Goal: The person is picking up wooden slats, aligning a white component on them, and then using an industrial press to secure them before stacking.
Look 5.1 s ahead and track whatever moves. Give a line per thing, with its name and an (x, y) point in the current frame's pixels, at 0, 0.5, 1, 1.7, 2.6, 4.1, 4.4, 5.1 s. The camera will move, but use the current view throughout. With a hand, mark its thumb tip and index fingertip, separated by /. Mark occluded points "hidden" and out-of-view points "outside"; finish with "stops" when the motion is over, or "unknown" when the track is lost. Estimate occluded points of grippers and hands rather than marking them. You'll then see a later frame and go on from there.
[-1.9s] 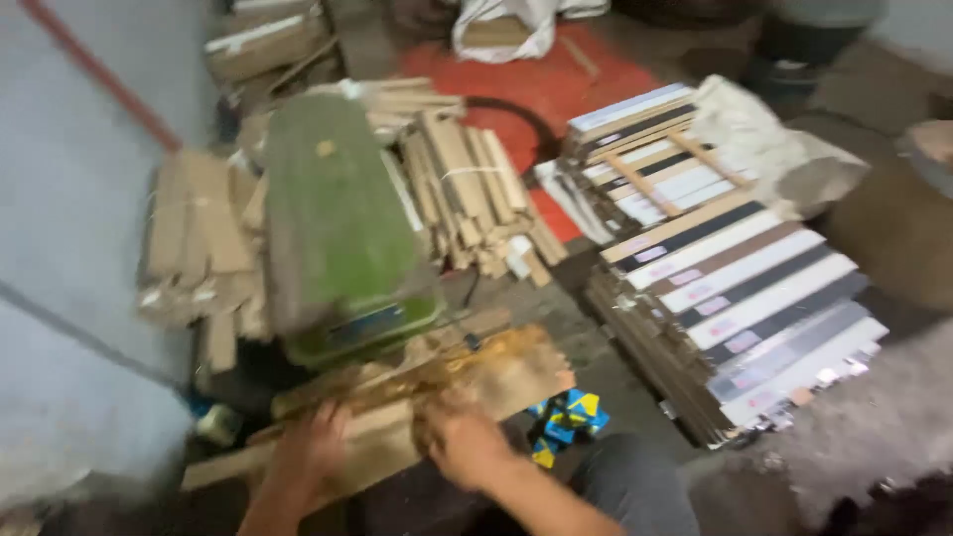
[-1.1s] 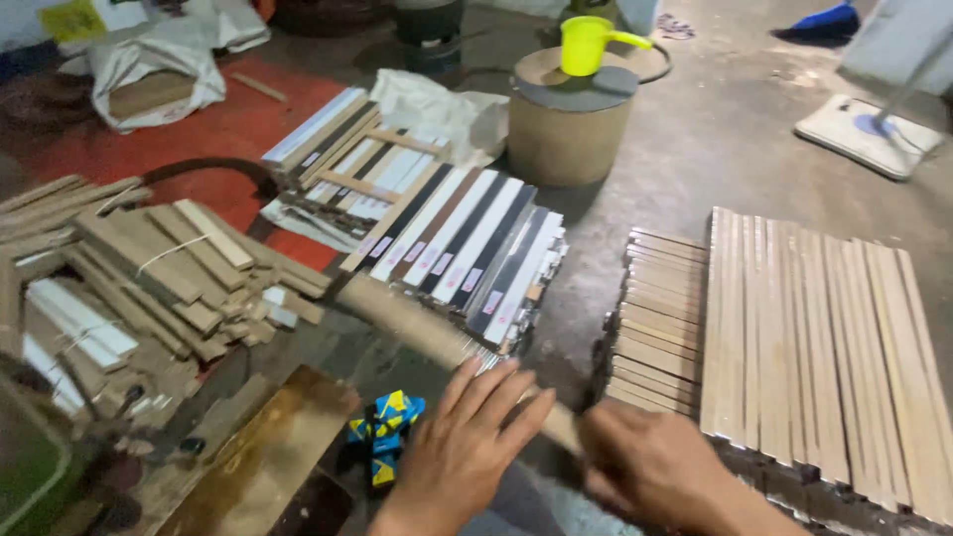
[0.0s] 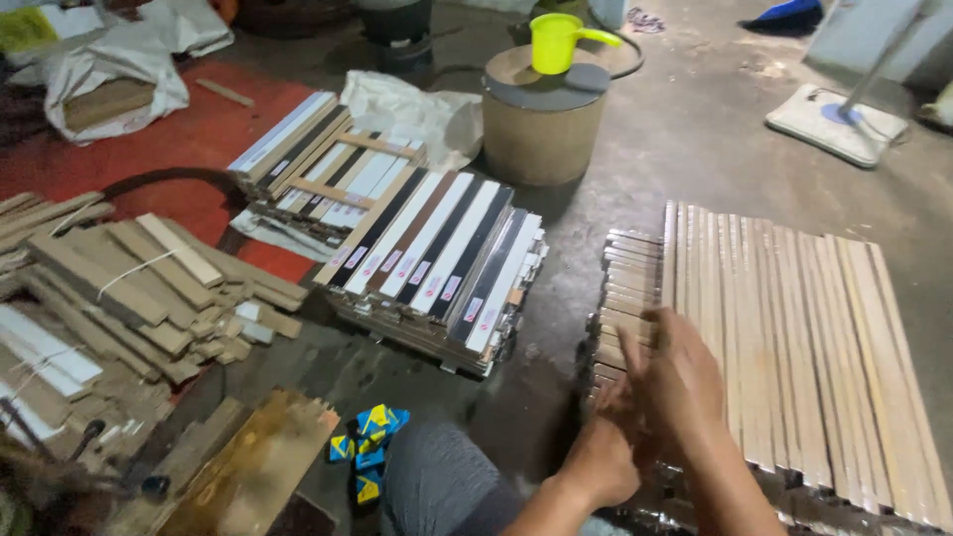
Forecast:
white-faced slat with pink label: (503, 283) (503, 283) (499, 281) (468, 331) outside outside outside outside
left hand: (654, 439)/(671, 391) (461, 372)/(454, 366) (469, 362)/(466, 354) (423, 414)/(429, 412) outside outside outside outside
right hand: (617, 328)/(645, 314) (492, 331)/(499, 337) (482, 326)/(490, 340) (457, 376)/(465, 382) (247, 430)/(259, 425) (248, 417)/(258, 407) (247, 417)/(254, 407) (153, 475)/(168, 483)

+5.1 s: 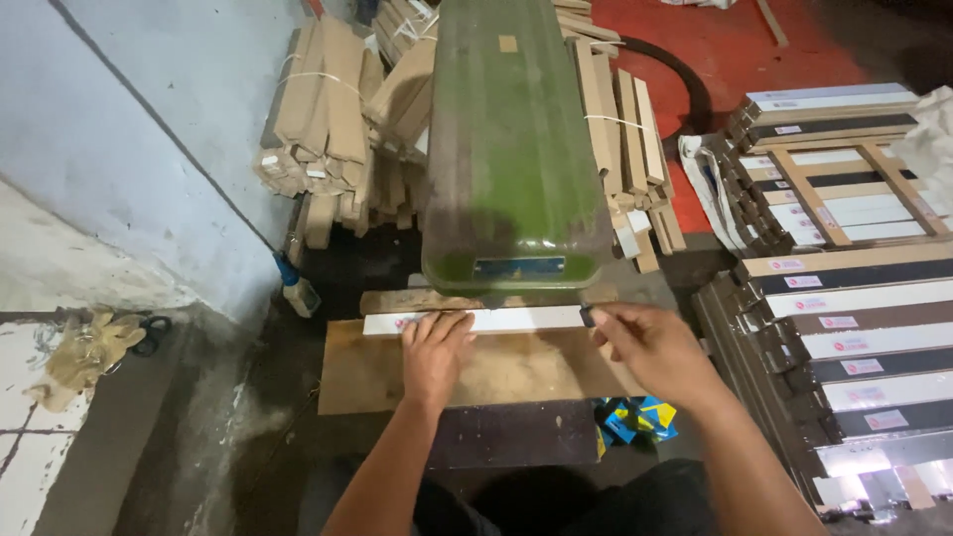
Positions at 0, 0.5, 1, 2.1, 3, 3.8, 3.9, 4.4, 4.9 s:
white-faced slat with pink label: (488, 320) (495, 321) (495, 320) (495, 319) (494, 320) (540, 317) (552, 318) stops
press feed handle with black knobs: (590, 316) (624, 243) (613, 197) (622, 263) (596, 313) (593, 312) stops
left hand: (474, 335)/(473, 318) (475, 335)/(473, 322) (474, 334)/(471, 319) (465, 336)/(476, 320) (476, 335)/(476, 319) (408, 329)/(408, 335) (423, 330)/(421, 331) (422, 330)/(421, 327) (472, 341)/(470, 319)
right hand: (603, 317)/(590, 326) (582, 221)/(581, 215) (619, 202)/(608, 179) (615, 267)/(618, 255) (614, 309)/(600, 313) (668, 316)/(671, 316) (674, 318)/(677, 319) (671, 319)/(675, 318) (595, 323)/(586, 321)

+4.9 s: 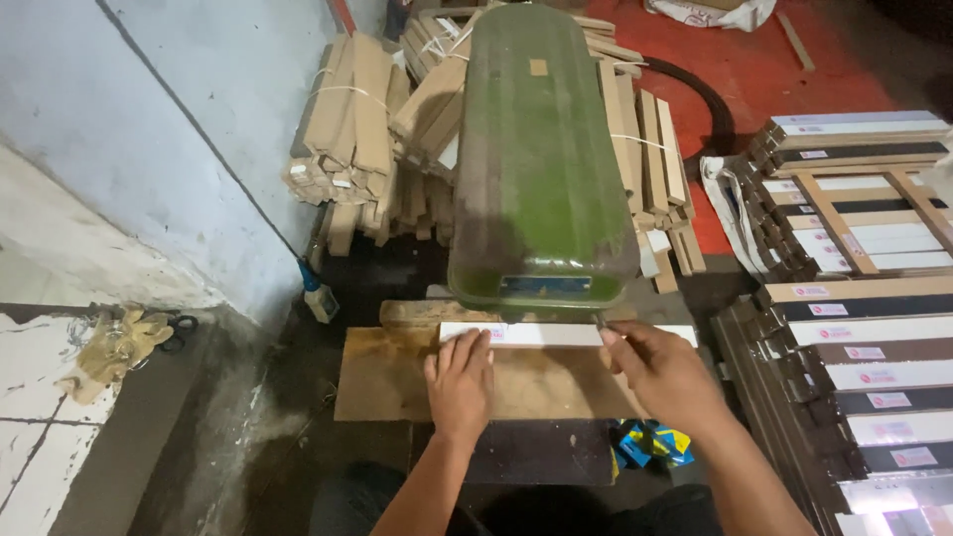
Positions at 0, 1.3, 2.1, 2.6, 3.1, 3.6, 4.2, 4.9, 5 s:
white-faced slat with pink label: (567, 335) (564, 337) (566, 335) (568, 335) (566, 335) (600, 336) (617, 336) stops
press feed handle with black knobs: (606, 331) (627, 313) (645, 277) (636, 248) (606, 334) stops
left hand: (489, 356)/(488, 335) (490, 367)/(494, 336) (492, 368)/(496, 336) (494, 364)/(499, 337) (475, 356)/(474, 338) (470, 343)/(474, 343) (490, 333)/(492, 336) stops
right hand: (616, 345)/(606, 343) (636, 338)/(623, 310) (641, 285)/(641, 269) (613, 221)/(612, 195) (694, 344)/(705, 336) (733, 339)/(726, 342) (744, 340)/(736, 344) (617, 336)/(603, 350) (599, 332)/(593, 357)

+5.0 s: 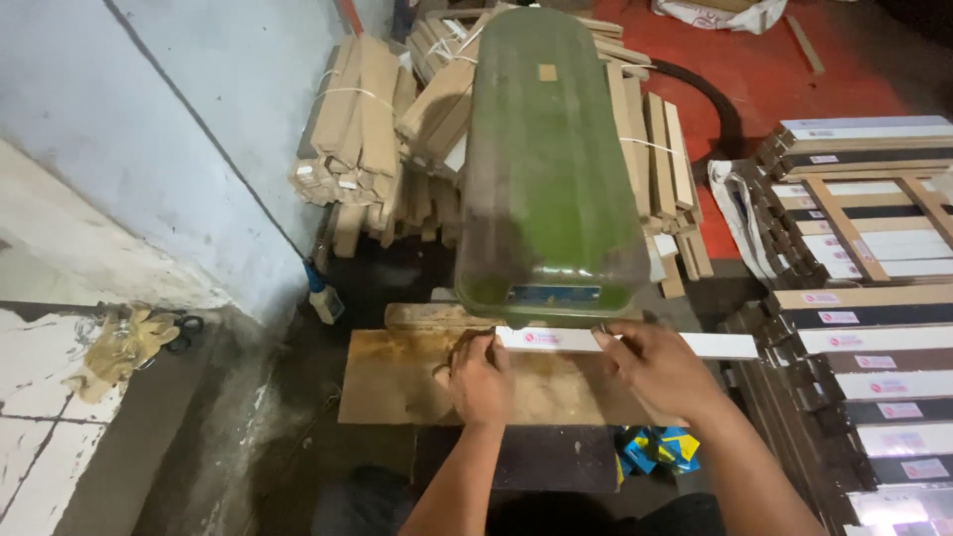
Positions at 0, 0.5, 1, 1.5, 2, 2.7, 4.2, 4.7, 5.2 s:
white-faced slat with pink label: (624, 342) (625, 340) (625, 340) (626, 344) (627, 347) (626, 341) (456, 338) stops
press feed handle with black knobs: (610, 337) (631, 312) (657, 282) (635, 319) (649, 297) (635, 273) (614, 336) stops
left hand: (496, 343)/(494, 344) (497, 340)/(496, 345) (497, 343)/(494, 343) (495, 341)/(502, 344) (497, 341)/(496, 349) (498, 341)/(495, 348) (324, 345)/(323, 344) (403, 340)/(402, 330) (501, 372)/(498, 342)
right hand: (606, 338)/(600, 363) (599, 207)/(585, 210) (649, 294)/(647, 262) (633, 354)/(635, 317) (646, 308)/(642, 290) (609, 268)/(627, 236) (578, 346)/(581, 340) (602, 354)/(603, 356) (598, 322)/(593, 353)

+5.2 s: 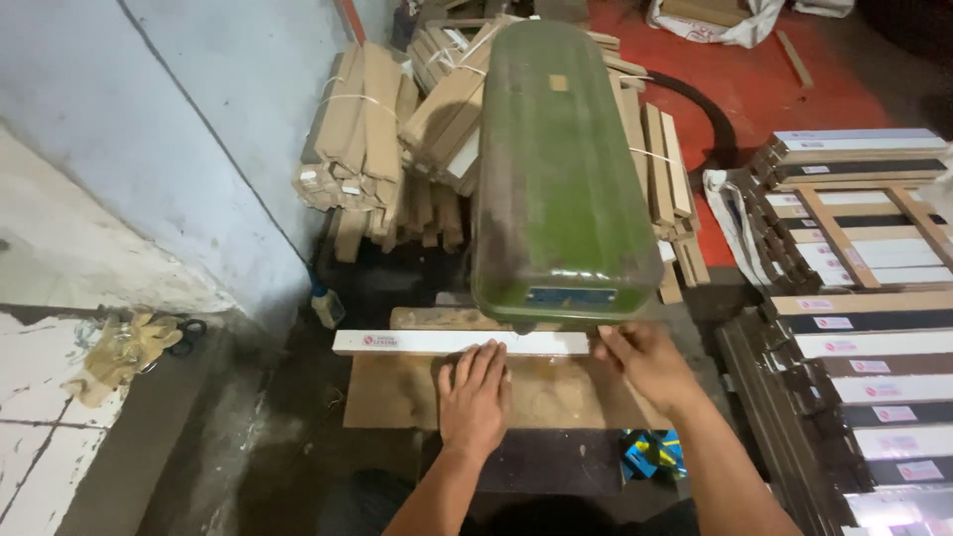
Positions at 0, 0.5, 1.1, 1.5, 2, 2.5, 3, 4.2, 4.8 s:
white-faced slat with pink label: (462, 342) (460, 341) (462, 343) (462, 342) (464, 340) (463, 339) (461, 339) (411, 341) (408, 340)
press feed handle with black knobs: (614, 337) (626, 328) (645, 314) (641, 320) (660, 251) (637, 275) (619, 341) (619, 341) (609, 338)
left hand: (506, 376)/(503, 347) (506, 374)/(502, 345) (508, 377)/(505, 342) (510, 378)/(507, 342) (512, 378)/(505, 341) (511, 376)/(506, 341) (406, 348)/(379, 334) (381, 341)/(355, 328) (504, 375)/(499, 339)
right hand: (604, 327)/(599, 358) (624, 218)/(611, 209) (644, 336)/(642, 307) (636, 346)/(640, 315) (663, 255)/(666, 239) (626, 266)/(622, 241) (597, 351)/(595, 348) (555, 354)/(557, 355) (603, 324)/(591, 344)

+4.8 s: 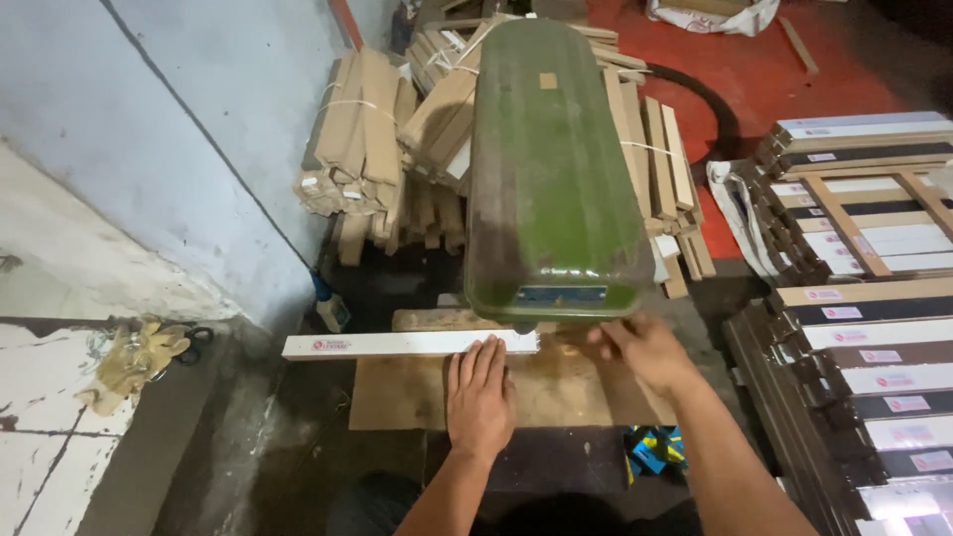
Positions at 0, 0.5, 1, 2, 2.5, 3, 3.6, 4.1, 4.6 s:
white-faced slat with pink label: (411, 344) (413, 346) (412, 347) (415, 345) (414, 346) (414, 344) (525, 370) (597, 350) (601, 351)
press feed handle with black knobs: (612, 337) (631, 317) (657, 290) (660, 238) (644, 271) (620, 337) stops
left hand: (508, 376)/(502, 341) (505, 380)/(503, 343) (509, 384)/(503, 343) (515, 380)/(508, 341) (514, 380)/(509, 343) (355, 349)/(321, 331) (417, 383)/(398, 360) (496, 360)/(490, 332) (499, 355)/(492, 334)
right hand: (606, 323)/(594, 343) (619, 205)/(617, 190) (661, 310)/(657, 278) (659, 244)/(667, 229) (624, 279)/(622, 287) (552, 353)/(549, 353) (665, 374)/(657, 370) (723, 353)/(728, 350) (627, 347)/(623, 341)

